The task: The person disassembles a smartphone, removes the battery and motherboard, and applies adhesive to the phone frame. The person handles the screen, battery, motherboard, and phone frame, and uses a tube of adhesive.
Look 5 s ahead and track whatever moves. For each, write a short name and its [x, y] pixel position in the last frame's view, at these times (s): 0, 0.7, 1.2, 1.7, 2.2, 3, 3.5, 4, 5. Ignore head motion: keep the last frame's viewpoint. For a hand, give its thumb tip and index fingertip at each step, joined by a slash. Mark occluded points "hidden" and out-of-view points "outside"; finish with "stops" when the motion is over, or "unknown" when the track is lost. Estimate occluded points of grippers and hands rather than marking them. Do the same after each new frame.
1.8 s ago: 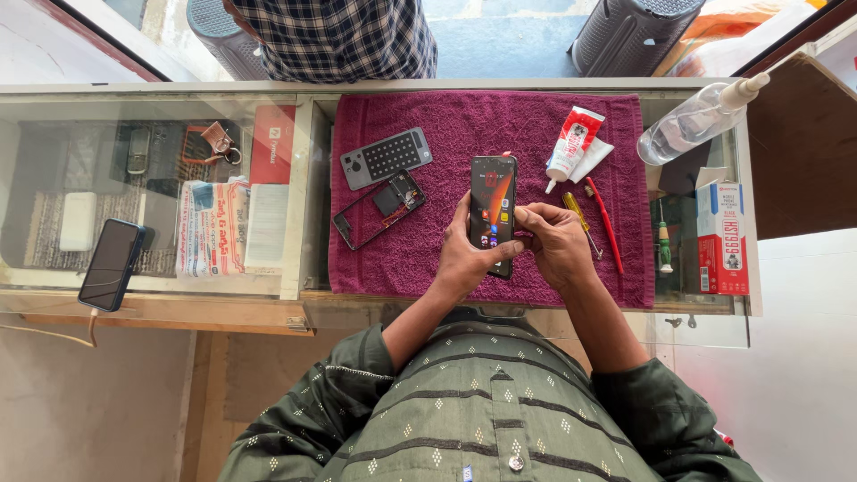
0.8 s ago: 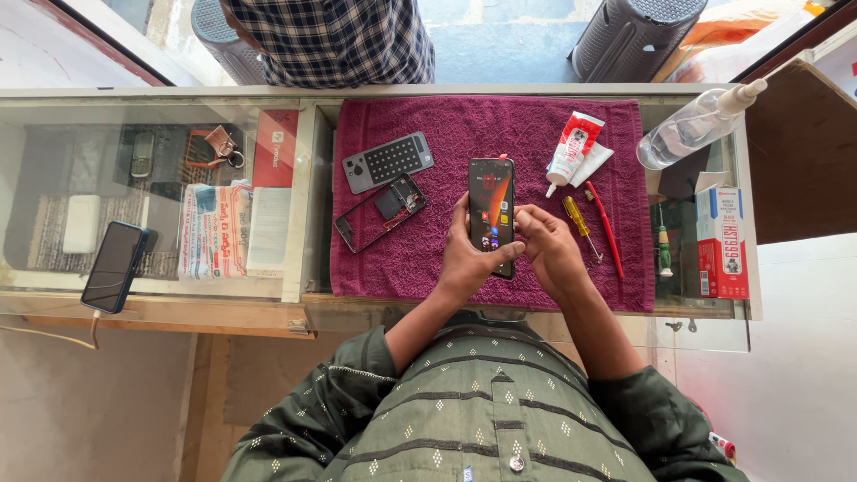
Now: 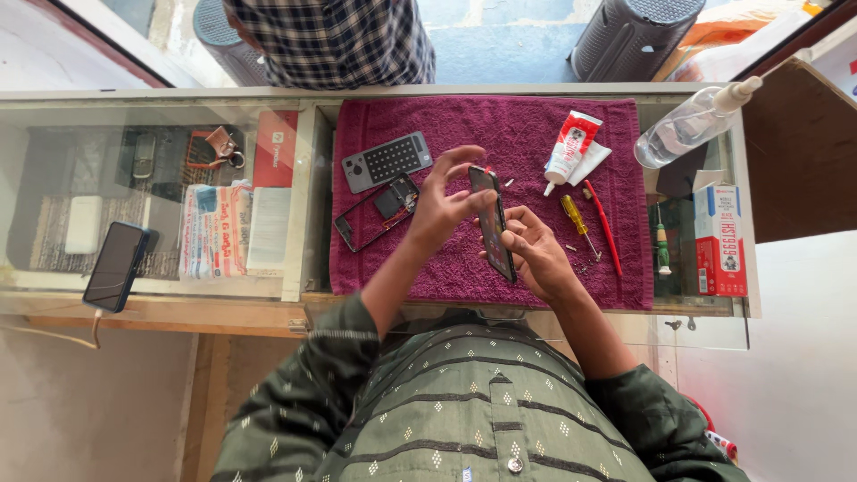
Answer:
left hand: [492, 201]/[478, 155] [506, 186]/[494, 155] [506, 183]/[493, 155] [520, 175]/[495, 161] [521, 181]/[506, 178] [521, 186]/[506, 184] [522, 190]/[509, 189] [524, 190]/[509, 191] [520, 192]/[505, 196]
right hand: [506, 234]/[499, 217] [503, 230]/[498, 215] [510, 223]/[502, 220] [520, 213]/[487, 198] [519, 216]/[491, 202] [523, 219]/[494, 203] stops

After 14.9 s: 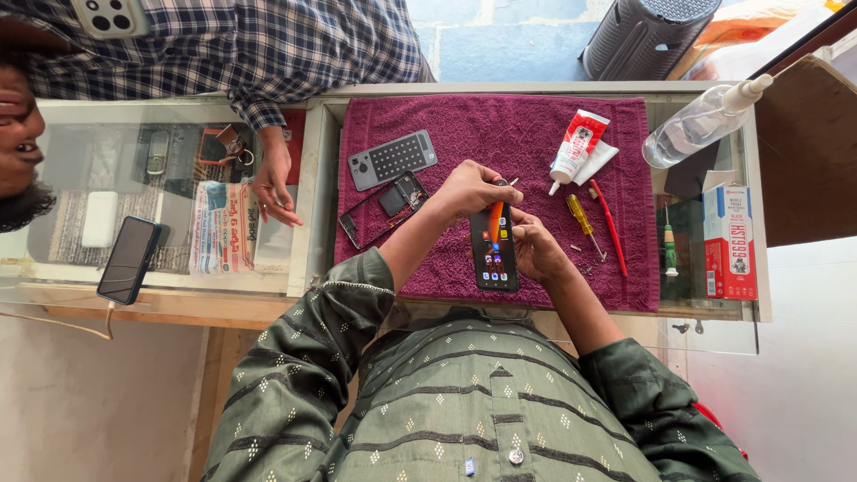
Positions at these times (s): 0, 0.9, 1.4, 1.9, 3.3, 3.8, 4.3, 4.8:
left hand: [517, 196]/[504, 200] [476, 211]/[487, 187] [476, 239]/[475, 216] [499, 218]/[493, 204] [521, 215]/[512, 206] stops
right hand: [514, 227]/[486, 211] [493, 247]/[499, 213] [492, 260]/[496, 222] [500, 245]/[497, 216] [522, 235]/[498, 213] stops

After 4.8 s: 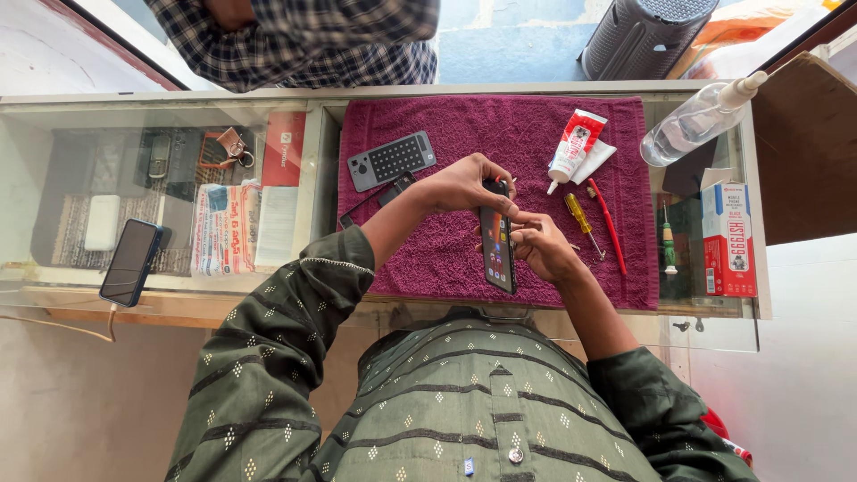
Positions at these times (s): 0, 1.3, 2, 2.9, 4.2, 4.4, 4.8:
black smartphone with lit screen and open back: [497, 237] [500, 235] [504, 215] [475, 224] [488, 247] stops
left hand: [513, 213]/[504, 206] [515, 209]/[508, 203] [505, 179]/[495, 147] [445, 176]/[494, 176] [491, 216]/[502, 224] [489, 210]/[502, 217] [477, 197]/[506, 213]
right hand: [516, 236]/[492, 220] [521, 230]/[495, 224] [514, 220]/[499, 196] [457, 239]/[486, 178] [497, 192]/[492, 192] [495, 189]/[489, 185] [503, 191]/[495, 197]

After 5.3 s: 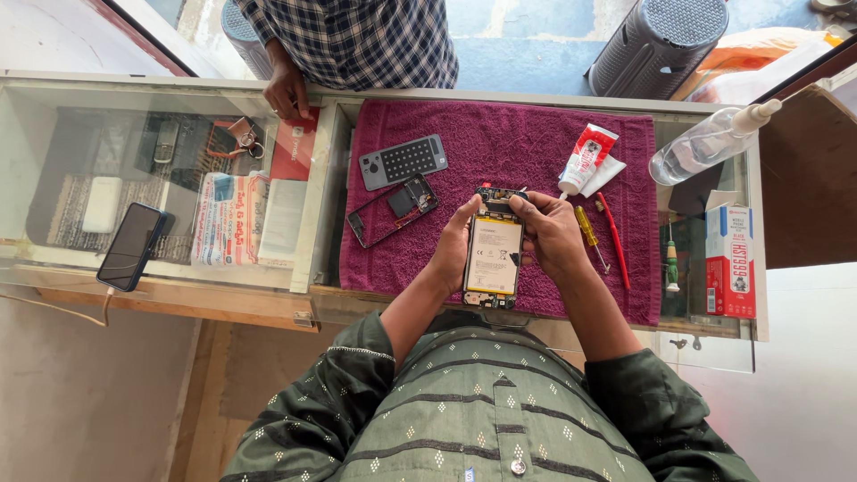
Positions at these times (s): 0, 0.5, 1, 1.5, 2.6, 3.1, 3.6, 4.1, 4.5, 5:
black smartphone with lit screen and open back: [494, 248] [493, 236] [495, 227] [493, 226] [494, 231] [491, 230] [490, 235] stops
left hand: [473, 196]/[515, 209] [474, 191]/[505, 200] [511, 187]/[491, 188] [507, 186]/[490, 185] [503, 193]/[495, 194] [508, 192]/[497, 193] [507, 197]/[495, 198] stops
right hand: [517, 198]/[511, 210] [516, 205]/[530, 195] [514, 235]/[505, 227] [520, 227]/[506, 227] [517, 222]/[515, 227] [519, 223]/[514, 228] stops

